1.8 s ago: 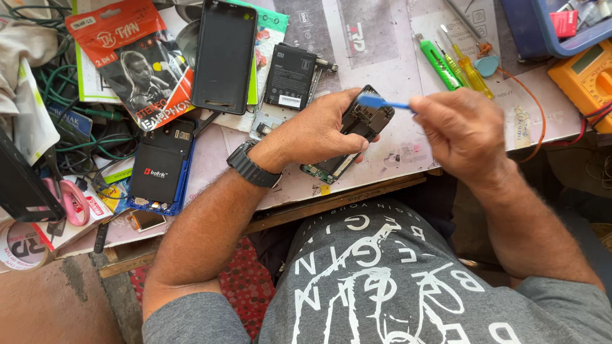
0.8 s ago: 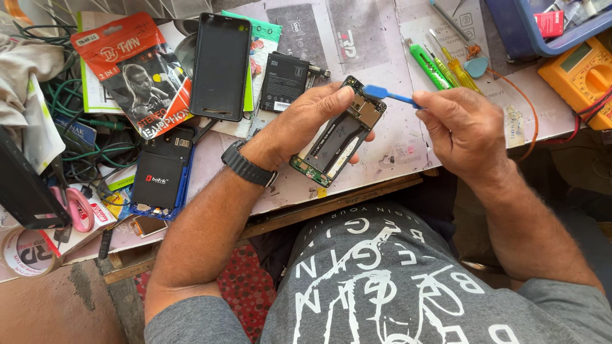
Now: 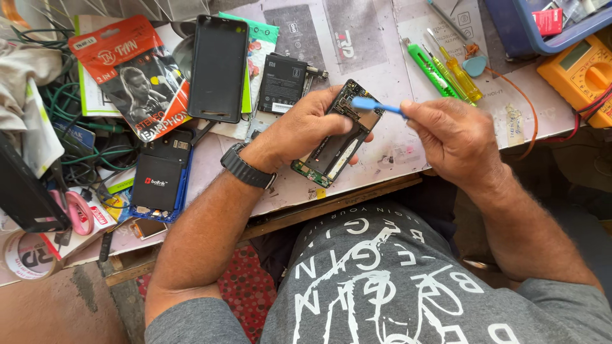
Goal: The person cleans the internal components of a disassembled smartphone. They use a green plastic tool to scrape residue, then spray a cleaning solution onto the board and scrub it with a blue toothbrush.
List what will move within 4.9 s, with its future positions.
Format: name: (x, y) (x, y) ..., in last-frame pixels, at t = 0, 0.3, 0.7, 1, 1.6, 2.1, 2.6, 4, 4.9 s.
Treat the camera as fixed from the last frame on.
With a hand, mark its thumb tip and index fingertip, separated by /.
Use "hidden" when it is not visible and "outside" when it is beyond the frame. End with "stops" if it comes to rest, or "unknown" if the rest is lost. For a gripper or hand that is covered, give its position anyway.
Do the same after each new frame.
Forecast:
disassembled smartphone with exposed circuit board: (338, 136) (339, 134) (339, 136) (339, 137) (341, 141) (339, 143) (339, 144) (347, 124) (347, 126)
left hand: (349, 121)/(368, 107) (351, 118)/(366, 111) (348, 122)/(365, 113) (351, 122)/(367, 114) (350, 132)/(367, 116) (350, 133)/(368, 117) (355, 132)/(366, 118) (360, 132)/(358, 121) (361, 135)/(357, 113)

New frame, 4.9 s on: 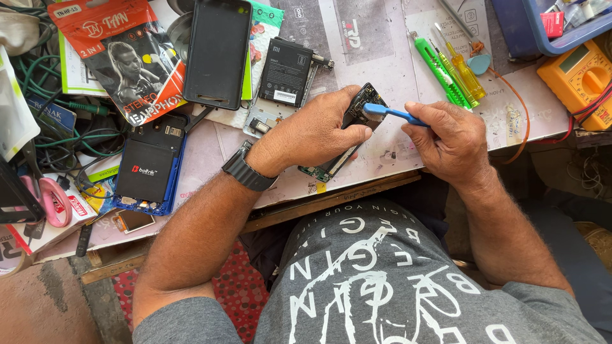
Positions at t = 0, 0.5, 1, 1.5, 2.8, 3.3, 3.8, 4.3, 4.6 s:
blue toothbrush: (396, 113) (396, 113) (396, 114) (398, 116) (403, 121) (404, 121) (403, 121) (399, 124) (400, 126)
left hand: (369, 131)/(365, 108) (367, 132)/(363, 112) (368, 133)/(364, 108) (366, 132)/(362, 114) (367, 133)/(363, 107) (367, 133)/(363, 109) (364, 133)/(363, 112) (363, 140)/(364, 109) (362, 141)/(364, 111)

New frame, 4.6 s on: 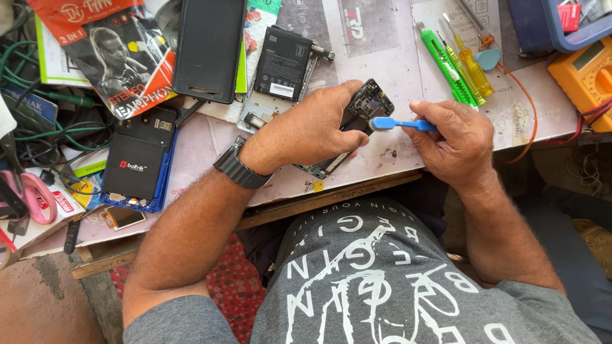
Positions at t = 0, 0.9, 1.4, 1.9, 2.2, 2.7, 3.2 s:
blue toothbrush: (405, 123) (407, 122) (429, 118) (408, 103) (383, 107) (398, 116) (396, 112)
right hand: (402, 124)/(415, 103) (404, 123)/(415, 102) (422, 119)/(429, 92) (419, 120)/(423, 95) (402, 113)/(403, 93) (411, 123)/(411, 103) (411, 132)/(408, 104)

